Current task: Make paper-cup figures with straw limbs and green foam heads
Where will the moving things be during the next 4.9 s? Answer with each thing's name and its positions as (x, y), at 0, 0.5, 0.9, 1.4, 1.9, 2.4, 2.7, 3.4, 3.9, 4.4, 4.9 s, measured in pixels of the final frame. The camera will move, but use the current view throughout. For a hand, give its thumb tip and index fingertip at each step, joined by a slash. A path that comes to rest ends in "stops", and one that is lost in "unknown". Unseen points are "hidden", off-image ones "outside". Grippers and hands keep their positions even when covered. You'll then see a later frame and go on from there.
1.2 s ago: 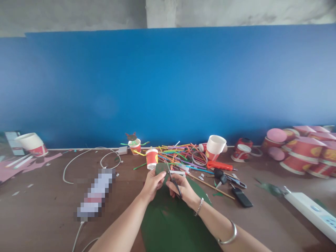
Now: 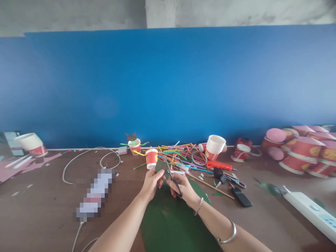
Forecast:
right hand: (166, 181)/(168, 183) (165, 181)/(169, 183) (166, 181)/(169, 182) (166, 180)/(169, 183) (166, 181)/(169, 183) (166, 180)/(169, 183) (166, 180)/(169, 182) (166, 181)/(169, 183) (166, 181)/(169, 183) (166, 180)/(170, 177) (166, 181)/(168, 174)

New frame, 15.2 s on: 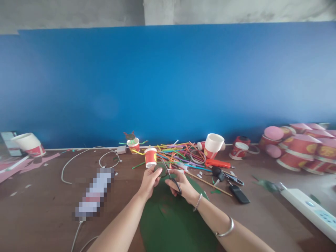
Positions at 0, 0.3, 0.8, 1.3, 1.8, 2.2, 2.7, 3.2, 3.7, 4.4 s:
black-handled scissors: (171, 178) (171, 178) (171, 179) (172, 181) (177, 186) (185, 163) (177, 173) (169, 180) (170, 180) (172, 179)
small green foam piece: (161, 167) (160, 168) (160, 168) (158, 169) (158, 168) (169, 162) (158, 158) (159, 163) (160, 163) (167, 168)
left hand: (163, 169)/(160, 175) (162, 168)/(160, 174) (162, 168)/(160, 172) (159, 167)/(157, 171) (157, 168)/(156, 171) (165, 180)/(169, 177) (154, 163)/(154, 170) (159, 166)/(157, 175) (159, 166)/(157, 176) (165, 171)/(162, 177)
right hand: (165, 180)/(167, 174) (165, 180)/(167, 174) (165, 181)/(167, 176) (174, 195)/(173, 181) (180, 201)/(176, 191) (176, 167)/(181, 162) (169, 174)/(171, 175) (163, 182)/(165, 187) (162, 182)/(167, 187) (163, 181)/(167, 185)

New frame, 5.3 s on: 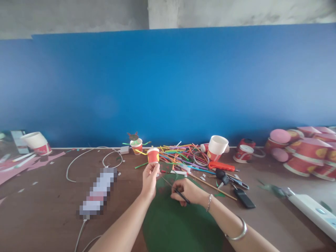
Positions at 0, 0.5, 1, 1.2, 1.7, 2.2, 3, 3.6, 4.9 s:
black-handled scissors: (176, 190) (173, 182) (174, 181) (174, 181) (174, 181) (174, 181) (176, 182) (180, 180) (175, 181)
small green foam piece: (159, 169) (162, 167) (163, 167) (163, 167) (163, 168) (163, 168) (163, 170) (172, 175) (168, 171)
left hand: (159, 164)/(158, 167) (162, 168)/(159, 172) (163, 170)/(160, 173) (163, 170)/(160, 173) (163, 170)/(159, 173) (163, 170)/(159, 172) (162, 172)/(159, 172) (168, 185)/(173, 182) (169, 171)/(165, 179)
right hand: (172, 197)/(174, 197) (167, 187)/(170, 190) (168, 183)/(171, 188) (168, 184)/(171, 188) (168, 184)/(171, 188) (168, 183)/(172, 189) (169, 185)/(173, 190) (171, 182)/(174, 180) (167, 185)/(172, 187)

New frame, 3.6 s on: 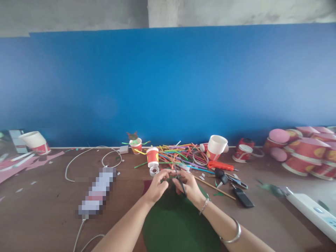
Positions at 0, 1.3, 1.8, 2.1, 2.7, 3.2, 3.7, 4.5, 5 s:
small green foam piece: (171, 175) (167, 170) stops
left hand: (168, 185)/(172, 181) (168, 171)/(164, 178) stops
right hand: (170, 182)/(173, 180) (167, 184)/(171, 186) stops

